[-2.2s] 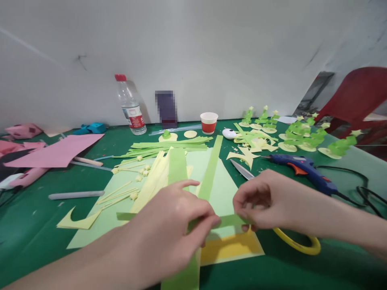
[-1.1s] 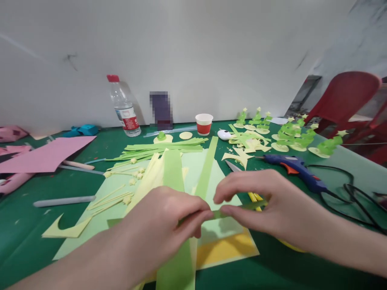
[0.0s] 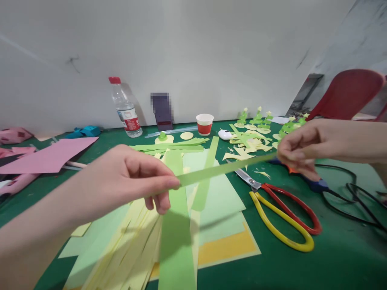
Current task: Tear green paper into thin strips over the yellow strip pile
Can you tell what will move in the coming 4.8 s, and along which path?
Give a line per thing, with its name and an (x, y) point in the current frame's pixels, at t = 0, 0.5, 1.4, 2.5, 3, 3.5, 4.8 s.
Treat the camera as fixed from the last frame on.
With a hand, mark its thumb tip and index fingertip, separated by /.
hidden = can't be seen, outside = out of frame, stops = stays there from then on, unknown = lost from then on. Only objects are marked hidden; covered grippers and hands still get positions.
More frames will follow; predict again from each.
folded green paper strip: (221, 170) (215, 212) (218, 186) (214, 207) (221, 176) (216, 185) (221, 182)
left hand: (184, 186)/(179, 207) (207, 210)/(201, 233) (190, 186)/(187, 208) (199, 207)/(206, 217) (175, 173)/(176, 179) (206, 195)/(209, 181) (210, 188)/(212, 178)
right hand: (280, 158)/(297, 172) (226, 207)/(226, 214) (257, 188)/(272, 195) (232, 211)/(242, 234) unknown

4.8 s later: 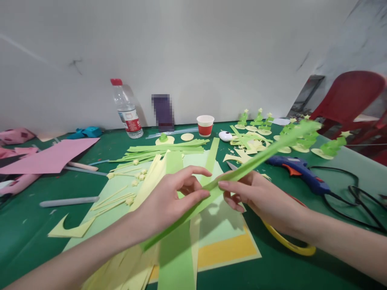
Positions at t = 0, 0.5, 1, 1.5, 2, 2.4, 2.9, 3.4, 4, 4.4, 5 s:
folded green paper strip: (221, 184) (203, 170) (228, 193) (231, 209) (229, 220) (209, 240) (206, 252) (225, 210) (221, 217) (224, 217) (213, 196)
left hand: (210, 190)/(212, 179) (185, 182)/(192, 163) (220, 213)/(223, 187) (219, 209)/(229, 212) (238, 227)/(249, 245) (236, 224)/(245, 247) (238, 230)/(247, 256) (226, 218)/(228, 244) (220, 212)/(226, 231) (224, 218)/(227, 241) (204, 197)/(204, 212)
right hand: (212, 190)/(227, 199) (258, 127)/(282, 140) (244, 192)/(234, 214) (229, 210)/(231, 196) (225, 211)/(238, 227) (229, 197)/(247, 210) (228, 216)/(242, 226) (274, 138)/(287, 150) (229, 214)/(229, 229) (239, 207)/(248, 230) (266, 179)/(264, 182)

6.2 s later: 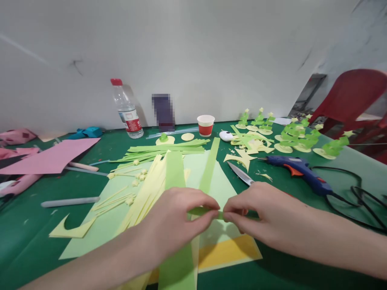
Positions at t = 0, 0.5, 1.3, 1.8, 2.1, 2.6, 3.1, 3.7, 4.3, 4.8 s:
folded green paper strip: (220, 215) (245, 219) (248, 229) (269, 207) (241, 205) (240, 214) (224, 218) (243, 190) (229, 226) (227, 226)
left hand: (213, 209)/(219, 214) (206, 207)/(212, 214) (216, 218)/(222, 227) (185, 166)/(182, 171) (213, 214)/(195, 231) (218, 220)/(204, 238) (215, 210)/(210, 231) (182, 178)/(172, 193) (221, 223)/(218, 237) (219, 223)/(209, 262)
right hand: (227, 213)/(244, 234) (233, 216)/(244, 235) (232, 221)/(249, 244) (242, 202)/(249, 220) (226, 207)/(219, 216) (224, 220)/(220, 226) (229, 219)/(230, 224) (245, 197)/(260, 201) (233, 224)/(232, 233) (237, 227)/(240, 236)

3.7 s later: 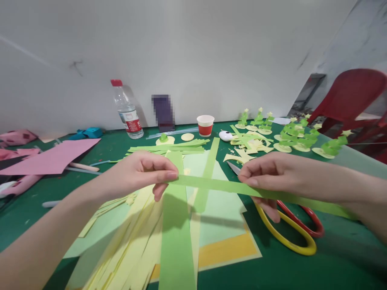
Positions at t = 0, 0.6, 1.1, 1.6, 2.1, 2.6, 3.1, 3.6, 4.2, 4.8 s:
folded green paper strip: (242, 188) (228, 225) (226, 224) (214, 212) (218, 211) (213, 206) (222, 227) (195, 185) (203, 205) (227, 164)
left hand: (182, 178)/(172, 192) (220, 221)/(218, 235) (218, 222)/(208, 260) (198, 224)/(201, 221) (207, 209)/(198, 239) (207, 207)/(202, 231) (209, 223)/(210, 250) (192, 188)/(185, 206) (184, 200)/(178, 217) (217, 200)/(213, 214)
right hand: (244, 195)/(259, 200) (232, 222)/(231, 231) (236, 225)/(239, 233) (246, 207)/(259, 218) (248, 207)/(266, 213) (237, 182)/(237, 185) (232, 228)/(230, 235) (264, 167)/(275, 176) unknown

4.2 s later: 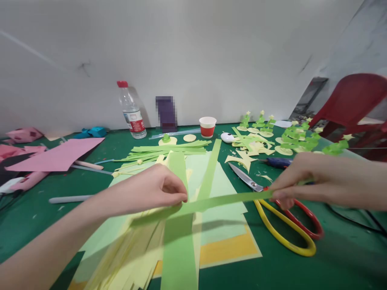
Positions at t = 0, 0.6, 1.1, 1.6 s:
folded green paper strip: (206, 204) (229, 165) (205, 178) (207, 180)
left hand: (187, 198)/(182, 215) (219, 199)/(215, 213) (217, 196)/(219, 217) (220, 203)/(221, 212)

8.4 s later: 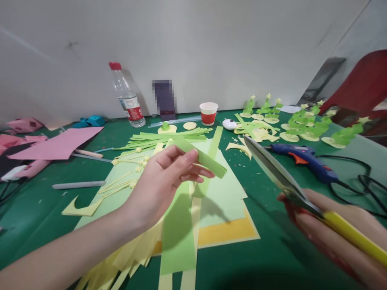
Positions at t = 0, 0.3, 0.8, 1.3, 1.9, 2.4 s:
folded green paper strip: (200, 158) (210, 170) (211, 176) (206, 188) (200, 202) (180, 207)
red and yellow handled scissors: hidden (277, 188) (268, 185) stops
left hand: (200, 148)/(200, 160) (216, 165)/(209, 179) (228, 180)/(215, 194) (210, 168)/(197, 134) (217, 169)/(216, 166) (212, 168)/(218, 171)

